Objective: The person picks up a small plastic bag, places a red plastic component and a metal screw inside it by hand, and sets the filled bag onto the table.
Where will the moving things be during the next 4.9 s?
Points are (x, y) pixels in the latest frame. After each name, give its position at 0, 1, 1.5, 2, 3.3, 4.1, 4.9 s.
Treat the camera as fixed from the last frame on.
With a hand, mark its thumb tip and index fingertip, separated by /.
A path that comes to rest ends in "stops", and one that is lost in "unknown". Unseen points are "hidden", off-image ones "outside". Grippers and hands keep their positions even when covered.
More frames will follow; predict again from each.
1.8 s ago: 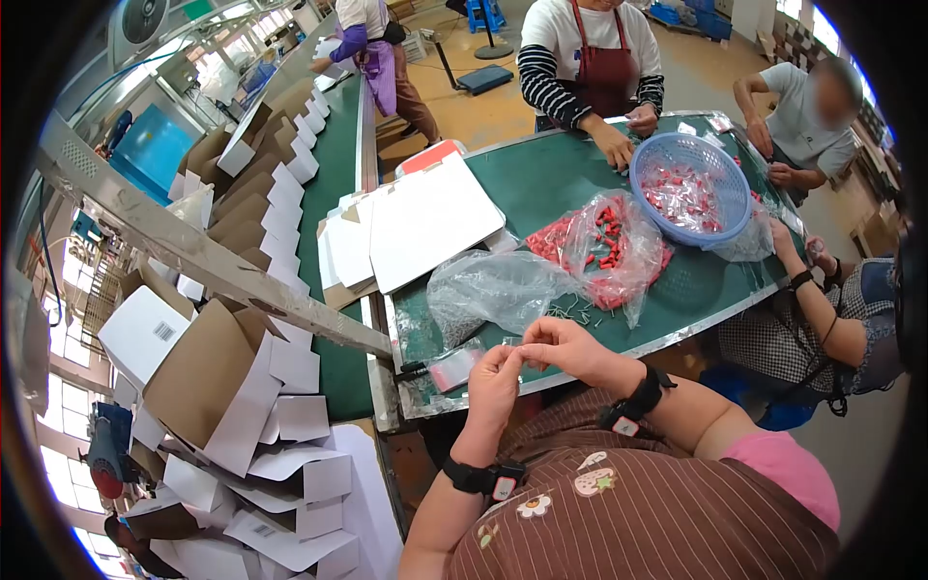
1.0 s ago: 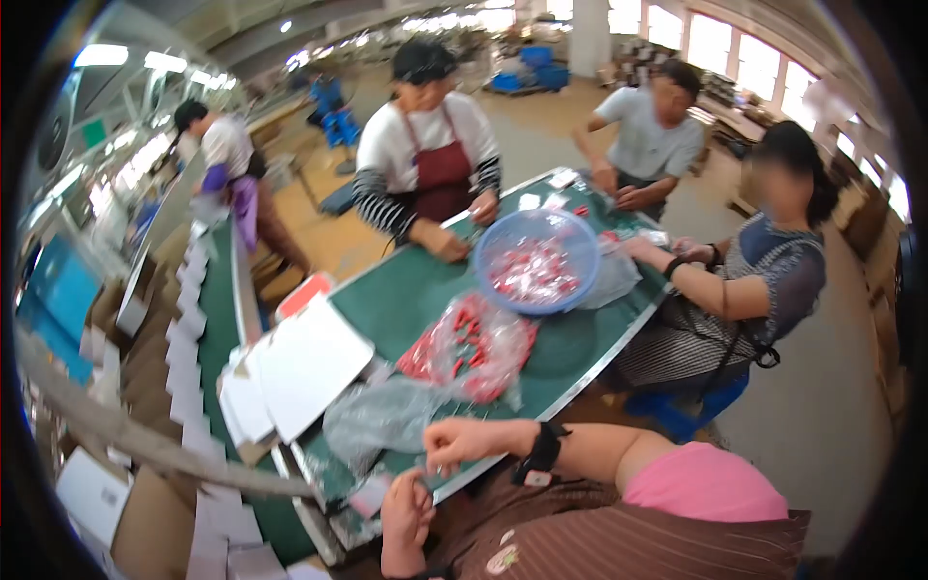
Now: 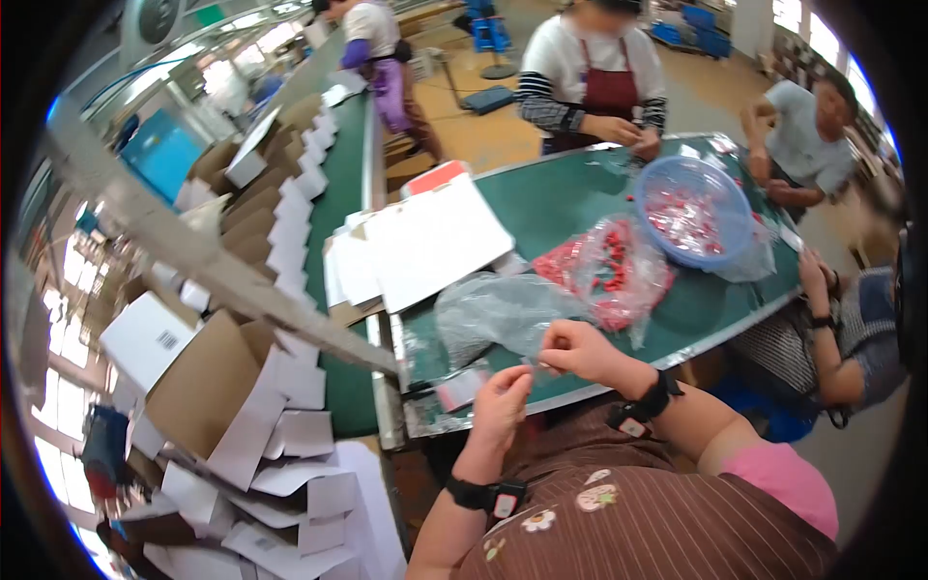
left hand: (530, 375)/(532, 370) (528, 375)/(526, 374) (531, 384)/(525, 385) (536, 384)/(532, 384) (537, 388)/(534, 386) (531, 388)/(528, 392) (537, 384)/(534, 385)
right hand: (544, 356)/(551, 356) (543, 378)/(545, 367) (540, 374)/(545, 377) (546, 375)/(550, 375) (541, 383)/(544, 382) (540, 387)/(549, 382) (544, 383)/(552, 377)

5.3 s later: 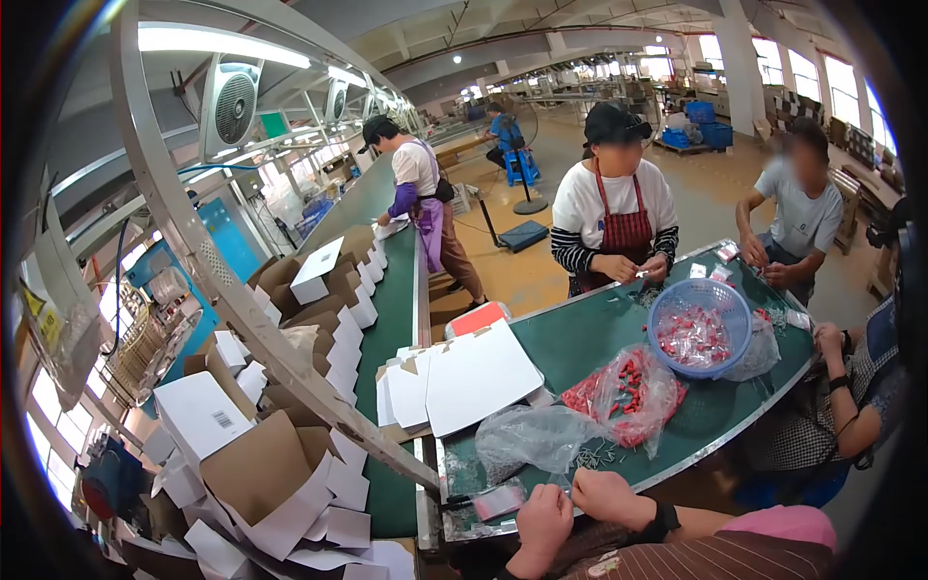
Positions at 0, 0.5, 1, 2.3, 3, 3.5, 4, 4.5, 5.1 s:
right hand: (575, 485)/(583, 484) (568, 501)/(575, 498) (580, 493)/(579, 489) (597, 450)/(595, 446) (603, 446)/(600, 444) (597, 449)/(598, 448) (603, 449)/(601, 445) (599, 444)/(599, 444) (596, 450)/(597, 451)

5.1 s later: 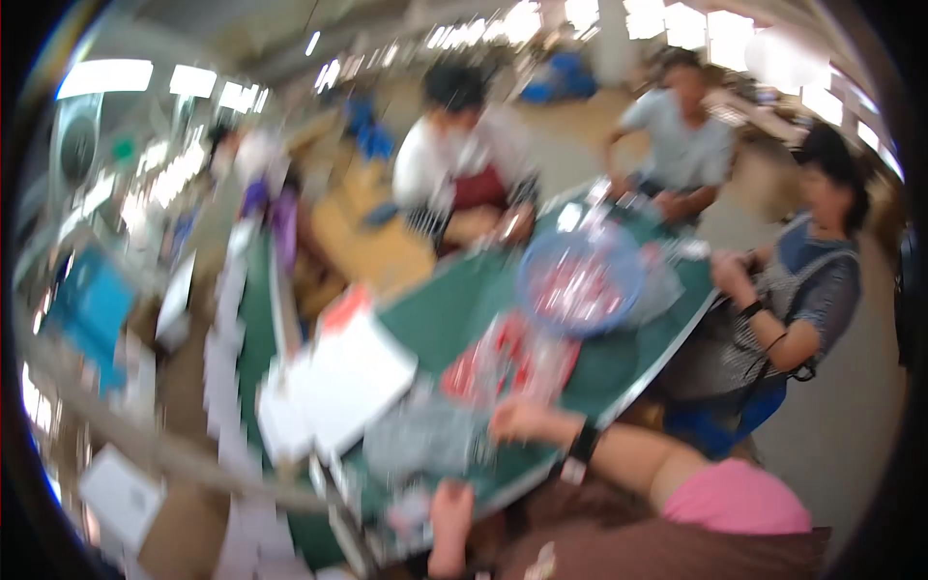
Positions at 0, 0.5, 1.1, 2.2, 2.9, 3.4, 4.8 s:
left hand: (469, 487)/(463, 489) (474, 481)/(465, 480) (487, 479)/(475, 481) (466, 471)/(464, 476) (460, 491)/(465, 501) (461, 492)/(461, 499) (451, 472)/(445, 476)
right hand: (495, 433)/(496, 433) (485, 482)/(488, 476) (494, 486)/(492, 482) (502, 453)/(498, 454) (495, 390)/(491, 383) (509, 385)/(500, 374) (507, 384)/(512, 376)

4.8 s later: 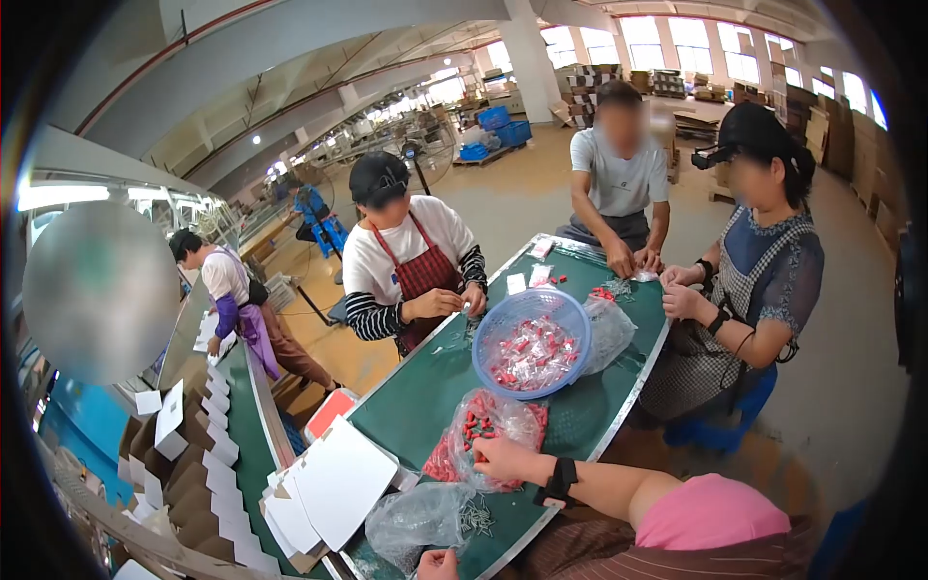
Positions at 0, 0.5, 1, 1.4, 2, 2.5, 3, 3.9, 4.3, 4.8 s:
small clear zip bag: hidden hidden (454, 547) (457, 551) (463, 549) (461, 549) (468, 549) (462, 550) (471, 551) (473, 555)
small red plastic components: hidden hidden (449, 545) (455, 550) (457, 547) (462, 548) (472, 550) (465, 550) (475, 553) (475, 558)
left hand: (449, 549)/(445, 553) (450, 550)/(444, 552) (455, 546)/(451, 550) (457, 548)/(455, 552) (460, 546)/(457, 551) (463, 545)/(461, 550) (465, 545)/(465, 545) (461, 550)/(460, 551) (468, 555)/(467, 557) (471, 557)/(469, 559)
right hand: (479, 464)/(482, 457) (471, 504)/(472, 501) (459, 549)/(457, 540) (466, 553)/(460, 544) (469, 536)/(462, 534) (467, 548)/(467, 545) (475, 543)/(473, 537) (469, 541)/(456, 538) (481, 545)/(478, 541) (485, 546)/(476, 542)

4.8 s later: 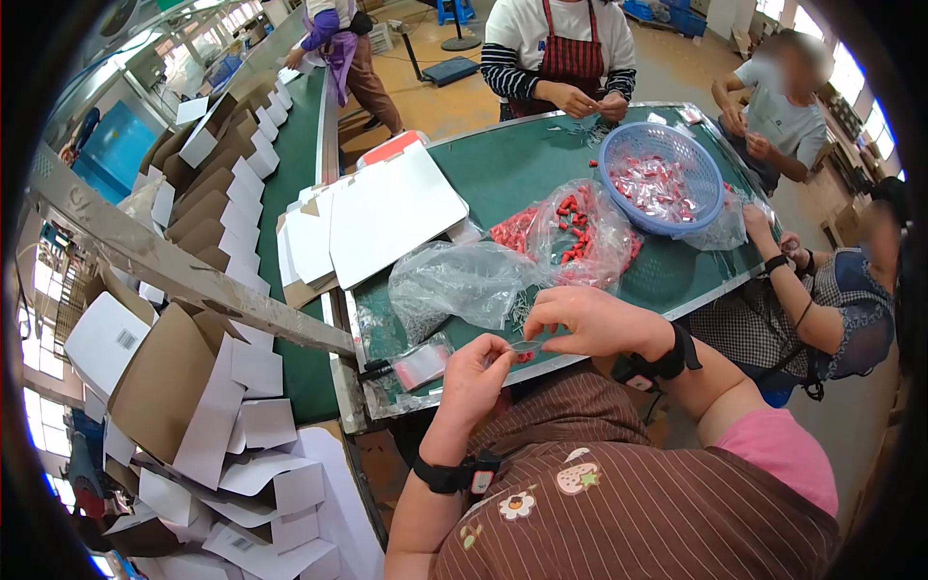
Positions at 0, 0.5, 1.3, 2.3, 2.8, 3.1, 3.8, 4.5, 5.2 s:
small clear zip bag: (523, 352) (513, 366) (510, 375) (482, 360) stops
small red plastic components: (523, 357) (512, 371) (509, 384) (487, 367) (485, 360) stops
left hand: (513, 355)/(509, 356) (505, 351)/(502, 352) (502, 359)/(498, 359) (463, 358)/(463, 356) (462, 357)/(462, 358) (464, 357)/(463, 356) (472, 359)/(473, 354) stops
right hand: (551, 347)/(542, 337) (539, 360)/(536, 352) (537, 369)/(535, 356) (497, 349)/(497, 348) (496, 345)/(498, 342) (492, 343)/(492, 340) (489, 351)/(488, 345) (499, 347)/(497, 343) (501, 345)/(499, 341)

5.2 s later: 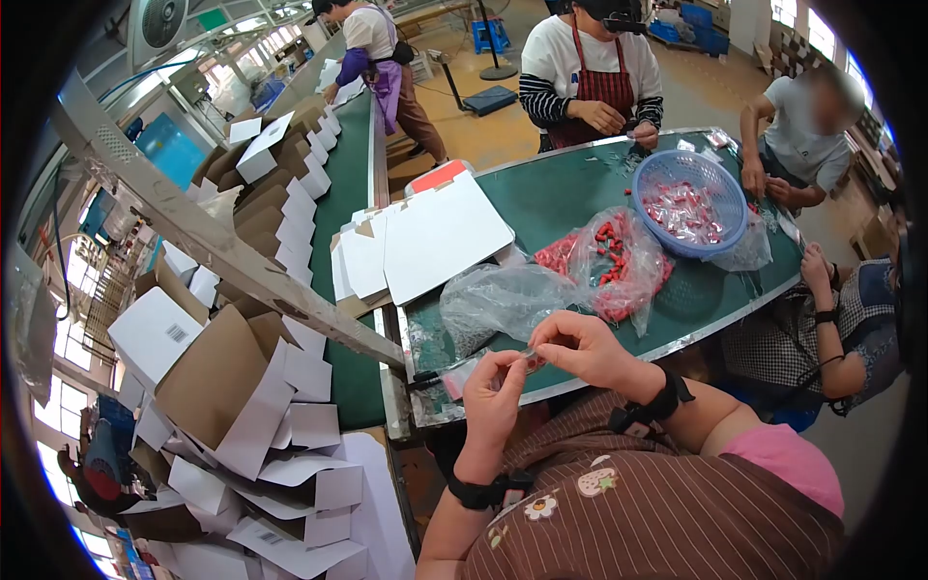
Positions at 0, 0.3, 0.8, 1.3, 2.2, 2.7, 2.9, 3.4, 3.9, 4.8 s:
small clear zip bag: (531, 360) (529, 356) (527, 365) (524, 357) (537, 351) (637, 237) (677, 184) hidden hidden hidden
small red plastic components: (532, 364) (531, 360) (529, 368) (533, 363) (539, 354) (638, 245) (676, 184) hidden hidden hidden
small clear zip bag: hidden hidden hidden hidden hidden hidden hidden (484, 427) (486, 420) (511, 380)
left hand: (522, 364)/(522, 360) (522, 363)/(522, 358) (519, 358)/(522, 359) (513, 359)/(513, 357) (525, 363)/(531, 360) (509, 370)/(516, 369) (499, 383)/(502, 374) (485, 407)/(483, 387) (479, 397)/(492, 391) (508, 382)/(524, 388)
right hand: (544, 352)/(543, 348) (543, 350)/(543, 343) (535, 359)/(534, 352) (537, 352)/(534, 344) (543, 326)/(542, 333) (642, 224)/(640, 226) (693, 206)/(687, 191) (578, 510)/(582, 521) (700, 481)/(666, 513) (513, 383)/(512, 379)

